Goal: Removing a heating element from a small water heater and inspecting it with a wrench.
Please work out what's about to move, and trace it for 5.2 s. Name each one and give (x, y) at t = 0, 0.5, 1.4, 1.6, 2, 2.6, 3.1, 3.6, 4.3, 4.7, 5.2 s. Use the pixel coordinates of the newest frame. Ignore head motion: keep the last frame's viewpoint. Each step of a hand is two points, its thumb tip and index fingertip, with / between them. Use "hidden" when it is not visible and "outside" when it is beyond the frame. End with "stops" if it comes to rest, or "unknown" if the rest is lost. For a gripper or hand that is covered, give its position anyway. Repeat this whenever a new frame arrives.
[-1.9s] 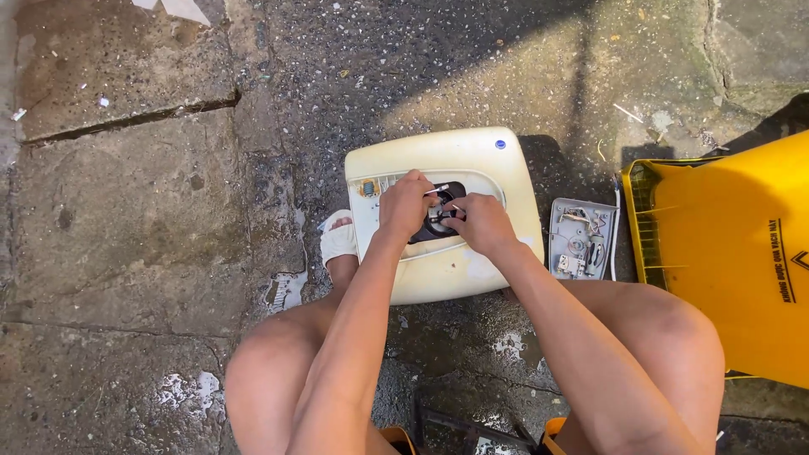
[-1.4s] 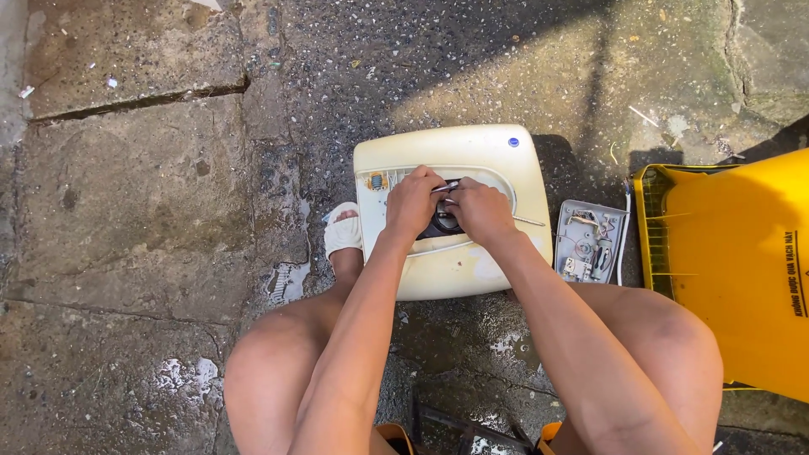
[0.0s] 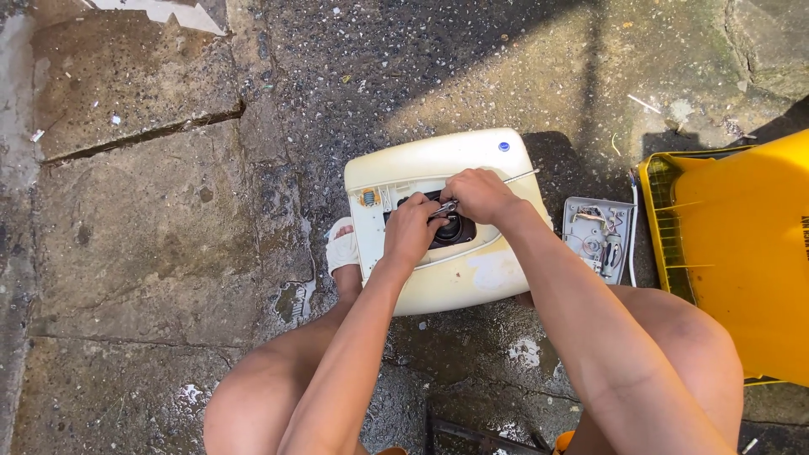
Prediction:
silver ring wrench: (436, 212) (435, 201) (425, 203) (418, 216) (413, 220) (423, 206) (429, 202) (404, 213) (423, 208) (427, 174) (383, 172)
metal heating element with oval flange: (447, 224) (447, 222) (441, 223) (439, 221) (438, 221) (446, 215) (446, 219) (435, 217) (452, 205) (448, 166) (416, 170)
black rubber gasket ring: (447, 226) (447, 225) (441, 226) (439, 223) (438, 222) (446, 217) (446, 219) (435, 217) (452, 206) (448, 148) (413, 129)
thin metal rod tool: (512, 179) (543, 236) (513, 232) (508, 241) (500, 257) (473, 219) (497, 262) (499, 264) (490, 261) (492, 245) (470, 242)
left hand: (442, 221)/(440, 217) (440, 208)/(438, 209) (431, 213)/(431, 207) (427, 220)/(426, 221) (423, 220)/(433, 235) (430, 202)/(426, 217) (437, 207)/(420, 205) (417, 209)/(401, 211) (436, 202)/(437, 215) (431, 140)/(437, 150) (390, 123)/(390, 138)
right hand: (459, 203)/(448, 207) (464, 228)/(458, 212) (446, 233)/(452, 222) (440, 232)/(447, 221) (433, 231)/(443, 223) (446, 234)/(449, 218) (468, 229)/(472, 218) (471, 231)/(472, 219) (454, 232)/(472, 195) (438, 210)/(444, 210) (413, 221)/(416, 225)

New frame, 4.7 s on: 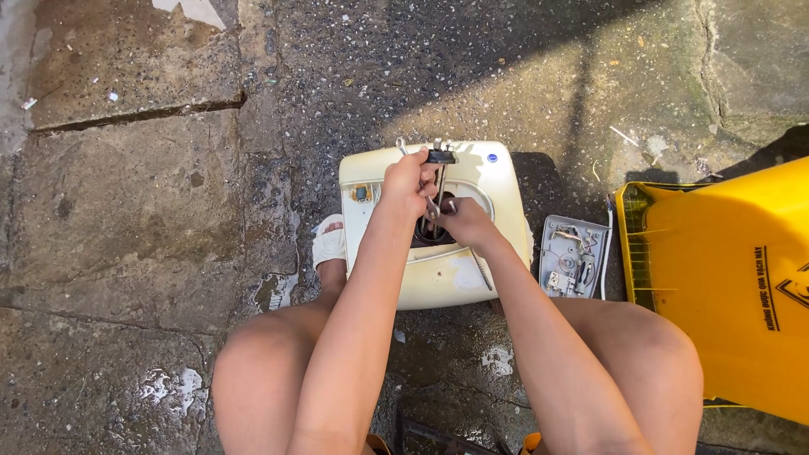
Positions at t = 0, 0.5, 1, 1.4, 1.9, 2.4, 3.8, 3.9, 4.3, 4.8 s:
silver ring wrench: (418, 179) (377, 169) (397, 237) (440, 217) (421, 215) (415, 217) (413, 225) (415, 225) (405, 228) (402, 240)
metal heating element with oval flange: (439, 174) (408, 171) (442, 180) (466, 180) (455, 182) (456, 197) (448, 189) (449, 183) (442, 187) (445, 220)
black rubber gasket ring: (440, 157) (409, 132) (438, 202) (470, 200) (456, 200) (453, 214) (448, 197) (450, 195) (447, 196) (448, 208)
thin metal rod tool: (474, 253) (453, 244) (538, 260) (537, 240) (522, 246) (529, 242) (525, 252) (522, 252) (509, 221) (508, 256)
left hand: (424, 147)/(429, 158) (388, 125)/(387, 138) (425, 203)/(428, 192) (463, 212)/(460, 193) (443, 205)/(439, 164) (438, 210)/(447, 171) (441, 202)/(429, 172) (446, 200)/(431, 169) (418, 179)/(424, 173) (411, 200)/(415, 202)
right hand: (425, 215)/(431, 216) (401, 219)/(404, 224) (508, 184)/(476, 191) (494, 200)/(497, 165) (480, 199)/(479, 162) (471, 194)/(468, 173) (459, 226)/(473, 184) (464, 212)/(474, 175) (474, 203)/(473, 173) (469, 200)/(452, 201)

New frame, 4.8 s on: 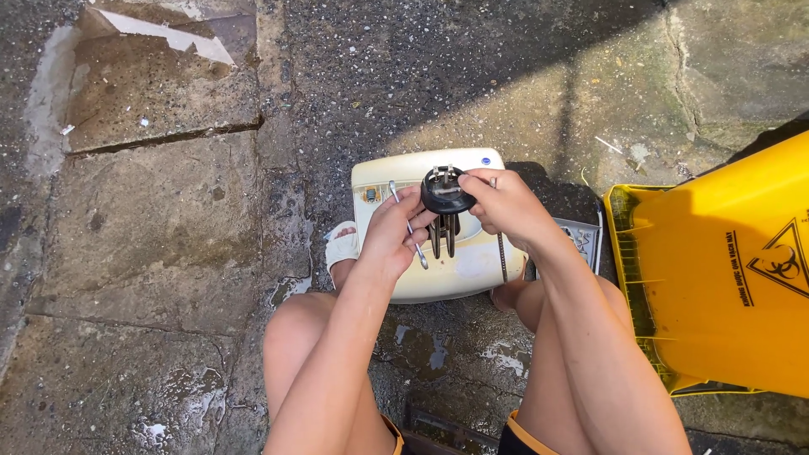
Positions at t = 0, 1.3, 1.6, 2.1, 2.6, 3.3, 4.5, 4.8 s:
silver ring wrench: (408, 225) (413, 220) (379, 216) (372, 210) (388, 212) (424, 193) (439, 176) (454, 175)
metal heating element with oval flange: (445, 205) (437, 198) (404, 185) (397, 181) (414, 185) (444, 160) (387, 167) (393, 163)
black rubber gasket ring: (447, 192) (464, 156) (467, 198) (466, 210) stops
thin metal rod tool: (499, 233) (484, 235) (525, 240) (571, 246) (602, 250) (575, 245) hidden hidden
left hand: (416, 191)/(419, 192) (438, 186)/(431, 190) (395, 177)/(391, 179) (388, 173)/(384, 175) (406, 176)/(401, 179) (436, 160)/(428, 157) (377, 172)/(379, 155) (380, 165)/(388, 149)
right hand: (464, 184)/(450, 188) (482, 153)/(471, 146) (481, 198)/(478, 178) (511, 164)/(509, 173) (611, 280)/(609, 277) (597, 229)/(605, 209) (461, 181)/(450, 195) (479, 172)/(458, 186)

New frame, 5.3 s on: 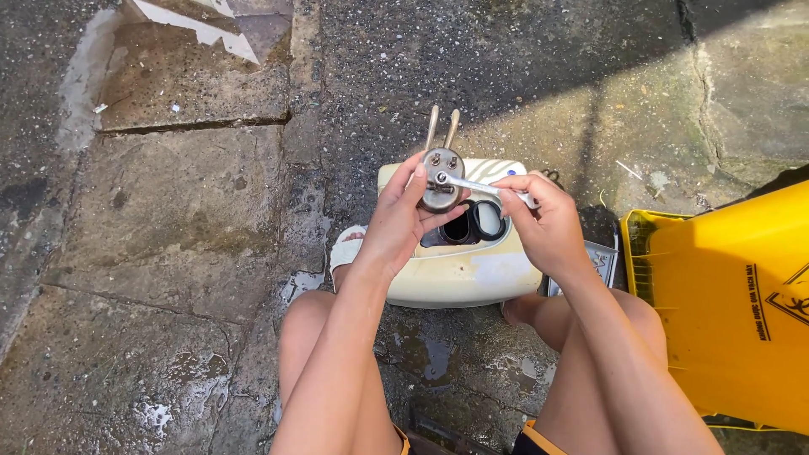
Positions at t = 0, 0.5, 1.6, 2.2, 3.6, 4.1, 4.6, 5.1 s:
silver ring wrench: (484, 188) (465, 200) (486, 215) (462, 205) (514, 177) (528, 179) (525, 175) (524, 171)
metal heating element with oval flange: (441, 166) (427, 145) (444, 199) (435, 146) (431, 174) (423, 132) (423, 128) (415, 127)
left hand: (423, 167)/(434, 152) (420, 161)/(421, 135) (436, 200)/(440, 180) (424, 165)/(421, 136) (425, 184)/(429, 160) (470, 182)/(469, 134) (473, 190)/(481, 143) (467, 188)/(474, 139)
right hand: (504, 190)/(495, 183) (476, 215)/(462, 209) (498, 215)/(489, 215) (474, 215)/(465, 229) (517, 188)/(499, 186) (487, 177)/(488, 178) (480, 177)/(487, 170) (476, 175)/(483, 164)

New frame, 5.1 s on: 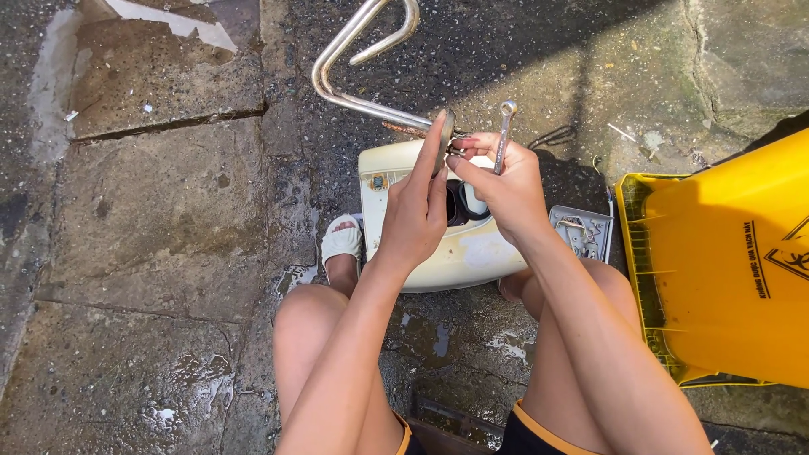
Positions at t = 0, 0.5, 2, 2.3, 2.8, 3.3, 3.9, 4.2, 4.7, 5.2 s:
right hand: (450, 156)/(458, 144) (455, 156)/(459, 148) (450, 176)/(454, 151) (451, 172)/(453, 145) (450, 175)/(451, 146) (457, 173)/(454, 144) (458, 175)/(457, 146) (456, 178)/(454, 150) (461, 172)/(457, 145) (460, 171)/(458, 147)

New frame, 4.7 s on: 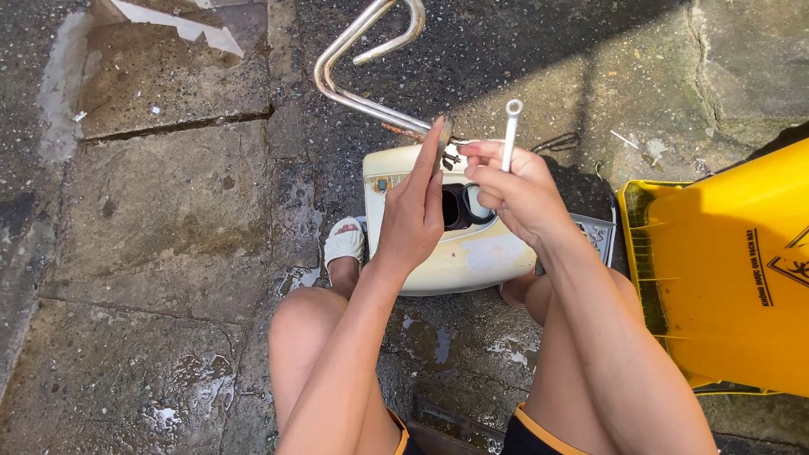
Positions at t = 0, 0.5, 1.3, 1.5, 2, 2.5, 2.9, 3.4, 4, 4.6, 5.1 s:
silver ring wrench: (508, 147) (510, 146) (521, 150) (533, 158) (614, 166) (615, 158) (611, 158) (625, 155) (577, 160) (566, 166) (569, 155)
metal heating element with oval flange: (377, 111) (376, 112) (386, 114) (416, 112) (494, 109) (501, 103) (494, 103) (488, 106) (491, 121) (477, 124) (479, 131)
left hand: (433, 174)/(440, 122) (435, 173)/(442, 122) (442, 174)/(445, 122) (469, 171)/(478, 117) (536, 172)/(558, 123) (543, 167)/(563, 117) (539, 166)/(559, 117) (530, 166)/(543, 114) (510, 166)/(502, 119) (495, 161)/(483, 120) (495, 168)/(485, 127)
right hand: (466, 177)/(462, 149) (465, 176)/(463, 152) (462, 170)/(470, 149) (484, 175)/(488, 162) (552, 180)/(559, 156) (552, 177)/(560, 153) (547, 176)/(556, 151) (566, 159)/(572, 146) (528, 172)/(535, 159) (523, 158)/(529, 150) (528, 158)/(529, 147)

